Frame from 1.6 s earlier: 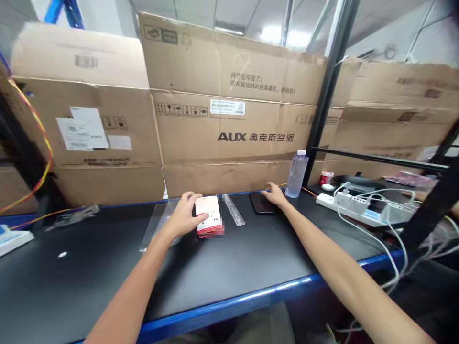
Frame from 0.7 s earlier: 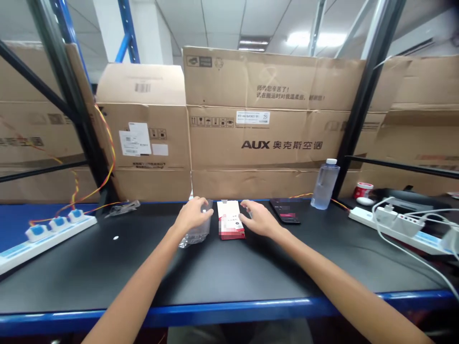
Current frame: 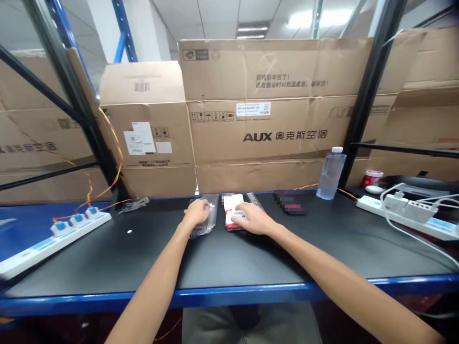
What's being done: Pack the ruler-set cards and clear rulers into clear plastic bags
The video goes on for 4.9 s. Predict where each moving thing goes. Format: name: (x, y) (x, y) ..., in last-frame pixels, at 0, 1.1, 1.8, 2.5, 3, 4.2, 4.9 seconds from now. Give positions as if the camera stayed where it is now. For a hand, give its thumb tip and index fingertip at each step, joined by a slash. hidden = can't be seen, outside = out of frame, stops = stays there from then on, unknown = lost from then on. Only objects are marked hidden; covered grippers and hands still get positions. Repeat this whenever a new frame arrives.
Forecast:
stack of red and white cards: (234, 211) (234, 212) (235, 212) (223, 230) (213, 224) (220, 213) (220, 213)
stack of clear plastic bags: (204, 217) (205, 217) (189, 216) (201, 205) stops
red and white ruler-set card: hidden hidden hidden hidden (220, 216) (267, 266) (272, 257)
clear plastic snap bag: hidden hidden hidden hidden (201, 191) (229, 229) (229, 265)
left hand: (211, 209)/(208, 204) (211, 208)/(207, 204) (198, 211)/(195, 206) (205, 207)/(207, 203) (196, 203)/(203, 187) (222, 243)/(231, 221) (242, 254)/(228, 259)
right hand: (233, 218)/(234, 213) (229, 230)/(229, 217) (241, 227)/(234, 215) (253, 248)/(222, 223) (249, 231)/(220, 211) (302, 290)/(278, 283) (271, 266)/(263, 245)

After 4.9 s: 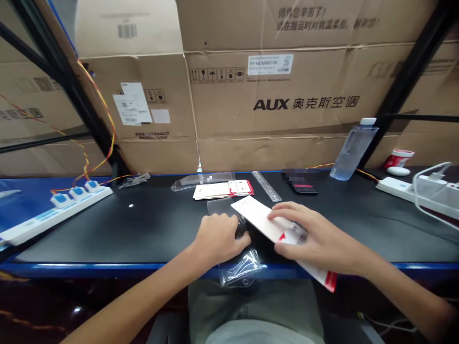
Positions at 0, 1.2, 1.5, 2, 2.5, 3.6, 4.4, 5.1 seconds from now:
red and white ruler-set card: (281, 236) (290, 257) (283, 253) (256, 239) (253, 247) (259, 231) (262, 230) (264, 230)
clear plastic snap bag: (233, 242) (231, 244) (227, 245) (232, 243) (235, 244) (240, 233) stops
left hand: (247, 232)/(231, 235) (238, 234)/(242, 226) (235, 233)/(242, 212) (240, 234)/(247, 220) (242, 238)/(249, 229) (239, 273)/(246, 247) (242, 270)/(252, 270) (243, 272)/(253, 272)
right hand: (280, 246)/(272, 224) (288, 265)/(276, 249) (280, 260)/(274, 249) (250, 241)/(262, 243) (253, 251)/(244, 225) (260, 229)/(256, 215) (265, 252)/(256, 222) (271, 235)/(264, 221)

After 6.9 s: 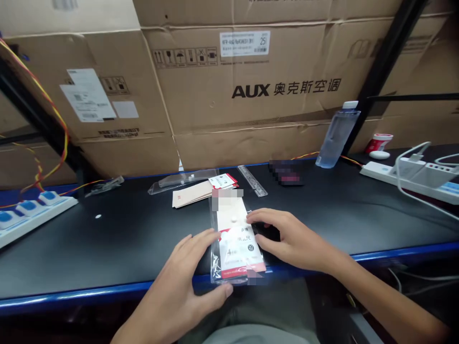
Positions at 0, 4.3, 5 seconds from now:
red and white ruler-set card: (237, 234) (253, 209) (232, 214)
clear plastic snap bag: (234, 237) (254, 209) (235, 214)
right hand: (259, 237)/(245, 225) (297, 239)/(285, 210) (265, 189)/(255, 184)

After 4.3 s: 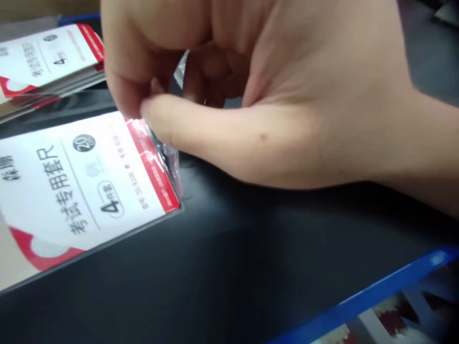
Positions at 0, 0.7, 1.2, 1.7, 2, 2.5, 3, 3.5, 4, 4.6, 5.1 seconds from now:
red and white ruler-set card: hidden (11, 232) outside hidden hidden hidden hidden hidden (79, 315) (108, 274) (132, 237)
clear plastic snap bag: hidden (41, 221) (38, 227) (24, 278) (32, 314) hidden hidden hidden (90, 313) (117, 274) (137, 245)
clear stencil ruler: hidden hidden (133, 30) (124, 17) (130, 27) stops

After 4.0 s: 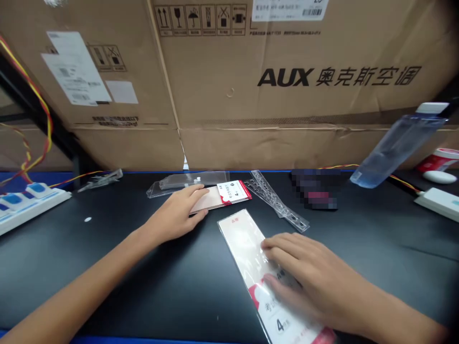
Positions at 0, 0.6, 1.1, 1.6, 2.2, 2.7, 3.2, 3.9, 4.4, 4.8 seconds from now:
stack of clear plastic bags: (188, 182) (188, 182) (197, 178) (186, 181) stops
red and white ruler-set card: (264, 277) (269, 269) (273, 260) (273, 260) (272, 256) (314, 273) (360, 291) (289, 200) (285, 192) (285, 195)
clear plastic snap bag: (265, 279) (270, 271) (274, 264) (274, 264) (273, 259) (316, 275) (361, 292) (290, 202) (286, 194) (286, 198)
clear plastic snap bag: hidden hidden hidden (130, 177) (157, 293) (176, 277) (176, 277) (176, 277) (176, 277) (169, 282)
clear stencil ruler: (278, 205) (278, 205) (278, 205) (278, 205) (278, 205) (278, 205) (275, 202) (257, 187) (254, 191) (254, 191)
left hand: (208, 211)/(210, 193) (198, 208)/(199, 195) (194, 180)/(197, 176) (166, 178)/(170, 176) (199, 252)/(197, 241) (233, 231)/(230, 226) (295, 210)/(285, 207) (267, 205)/(262, 205) (245, 219)/(239, 222) (174, 256)/(180, 253)
right hand: (272, 271)/(268, 265) (273, 274)/(270, 254) (244, 227)/(236, 213) (225, 203)/(220, 201) (250, 256)/(249, 244) unknown

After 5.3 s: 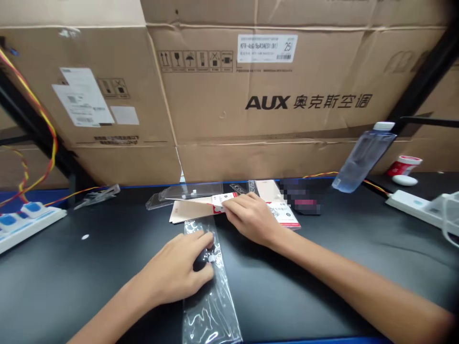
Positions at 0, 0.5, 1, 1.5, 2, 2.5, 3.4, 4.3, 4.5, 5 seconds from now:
clear plastic snap bag: (208, 277) (216, 285) (210, 291) (213, 292) (212, 290) (206, 290) (207, 280) (201, 280) (200, 282) (208, 285)
red and white ruler-set card: (209, 205) (238, 260) (249, 296) (265, 311) (260, 303) (252, 290) (239, 264) (232, 264) (229, 266) (225, 271)
left hand: (205, 262)/(207, 260) (223, 267)/(233, 259) (225, 274)/(227, 276) (229, 274)/(236, 256) (226, 275)/(235, 258) (225, 275)/(233, 262) (219, 285)/(231, 282) (222, 273)/(224, 284) (222, 274)/(228, 277) (221, 292)/(218, 241)
right hand: (229, 210)/(227, 214) (256, 340)/(252, 310) outside/(239, 328) outside/(248, 319) outside/(246, 320) (262, 321)/(241, 287) (249, 285)/(234, 256) (232, 295)/(227, 254) (233, 292)/(229, 251) (249, 321)/(232, 279)

